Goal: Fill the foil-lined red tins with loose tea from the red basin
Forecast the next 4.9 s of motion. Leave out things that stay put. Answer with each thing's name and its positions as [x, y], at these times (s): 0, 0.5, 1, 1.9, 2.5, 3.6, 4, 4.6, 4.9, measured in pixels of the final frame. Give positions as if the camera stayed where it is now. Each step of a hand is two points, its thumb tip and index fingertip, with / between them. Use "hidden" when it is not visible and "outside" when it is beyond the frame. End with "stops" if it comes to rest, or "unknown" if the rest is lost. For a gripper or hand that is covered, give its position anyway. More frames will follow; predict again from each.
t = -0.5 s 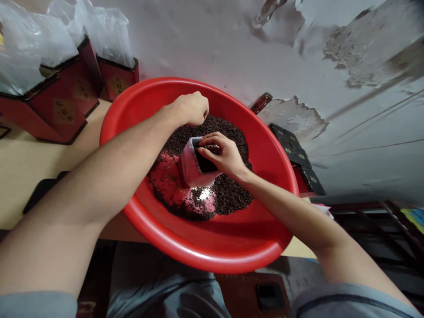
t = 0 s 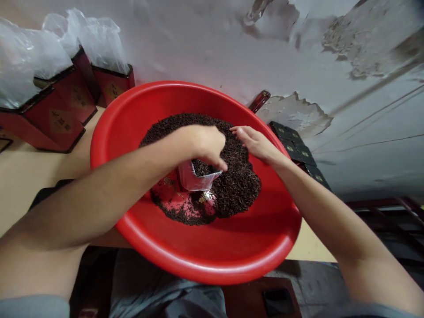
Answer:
left hand: [217, 169]/[210, 156] [204, 178]/[203, 169] [225, 163]/[211, 166] [215, 109]/[198, 112] [206, 191]/[202, 166] [202, 182]/[204, 153] [199, 191]/[201, 155] [204, 192]/[202, 156] unknown
right hand: [229, 136]/[226, 133] [221, 177]/[227, 151] [220, 173]/[218, 161] [196, 161]/[193, 148] [233, 149]/[233, 144] [228, 162]/[231, 156] [225, 161]/[229, 156] [228, 159]/[227, 146] [229, 153]/[229, 143]

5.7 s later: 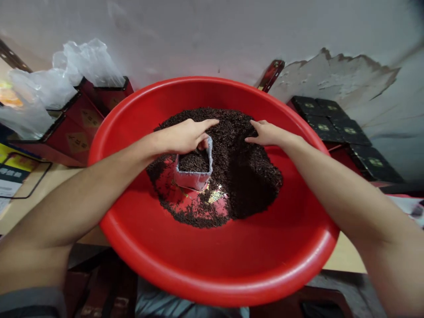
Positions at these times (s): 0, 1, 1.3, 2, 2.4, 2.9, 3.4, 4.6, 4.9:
left hand: [206, 140]/[218, 127] [205, 130]/[215, 128] [195, 118]/[209, 116] [192, 114]/[202, 116] unknown

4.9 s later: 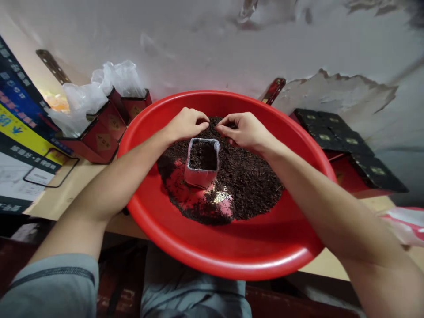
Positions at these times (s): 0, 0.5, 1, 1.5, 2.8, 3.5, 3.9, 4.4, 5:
left hand: [208, 122]/[209, 128] [206, 145]/[206, 143] [204, 141]/[206, 140] [193, 140]/[194, 139] [198, 139]/[197, 141] [201, 175]/[218, 132] [182, 140]/[178, 134] unknown
right hand: [207, 127]/[216, 131] [221, 124]/[225, 118] [243, 161]/[242, 149] [228, 137]/[224, 134] [209, 153]/[207, 146] [248, 153]/[243, 146] unknown

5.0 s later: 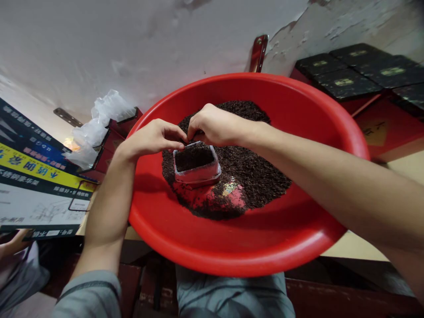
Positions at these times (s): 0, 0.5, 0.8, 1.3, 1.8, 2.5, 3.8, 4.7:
red tea tin: [197, 166] [197, 166] [197, 166] [197, 166] [197, 166] [196, 166] [196, 176] [196, 176]
clear plastic liner bag: [196, 161] [196, 161] [196, 161] [196, 161] [196, 161] [194, 160] [184, 146] [188, 146]
left hand: [185, 149]/[188, 144] [175, 159]/[171, 154] unknown
right hand: [196, 138]/[187, 144] [241, 147]/[238, 145] [252, 152]/[251, 150] [200, 151]/[193, 149] [203, 150]/[194, 150] [218, 164]/[210, 167] [198, 123]/[194, 113] [205, 164]/[189, 149]

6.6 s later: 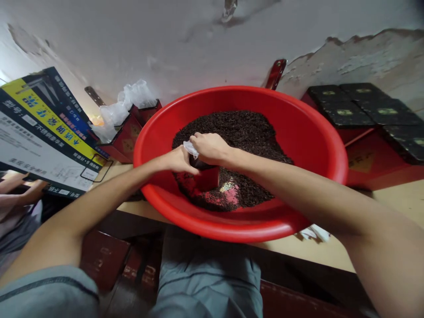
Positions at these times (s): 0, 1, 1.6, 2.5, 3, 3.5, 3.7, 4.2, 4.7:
red tea tin: hidden [207, 170] [208, 168] [200, 168] [196, 168] [195, 169] [196, 169] [197, 169] [200, 170]
black tin lid with gold emblem: hidden hidden hidden hidden [131, 184] [148, 187] [142, 180] [185, 147] [193, 145]
clear plastic liner bag: [192, 150] [204, 153] [204, 154] [205, 152] [198, 161] [199, 161] [197, 161] [197, 160] hidden
right hand: [195, 148]/[192, 146] [200, 148]/[202, 147] [212, 148]/[211, 154] [184, 126]/[190, 137] [175, 139]/[192, 152] [177, 138]/[192, 149] [176, 136]/[191, 148] [201, 114]/[198, 121] [210, 114]/[202, 121]

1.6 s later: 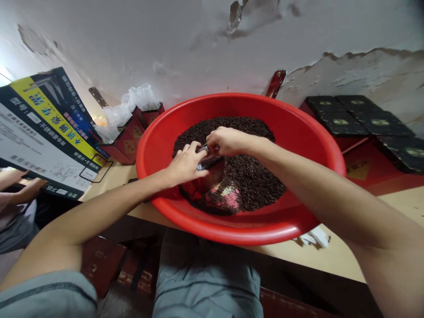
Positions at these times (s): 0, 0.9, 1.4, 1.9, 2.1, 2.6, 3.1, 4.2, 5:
red tea tin: [210, 170] [203, 170] [198, 171] [197, 171] [198, 171] [199, 172] [202, 172] [202, 172] [204, 164]
black tin lid with gold emblem: hidden hidden [133, 184] [147, 188] [142, 181] [188, 150] [195, 148] [207, 152] [205, 156]
clear plastic liner bag: [207, 156] [207, 155] [200, 164] [201, 164] [198, 164] [198, 162] hidden hidden hidden
left hand: [205, 170]/[206, 155] [196, 173]/[200, 167] [130, 141]/[138, 138] [159, 197]/[157, 179] [142, 191]/[137, 171] [197, 159]/[185, 138] [209, 155]/[192, 139] [221, 161]/[214, 139] [189, 168]/[193, 155]
right hand: [215, 151]/[214, 157] [188, 129]/[193, 140] [178, 141]/[194, 154] [180, 140]/[194, 151] [179, 139]/[192, 150] [204, 118]/[201, 124] [213, 118]/[204, 124] [217, 131]/[213, 132] [218, 163]/[207, 146]

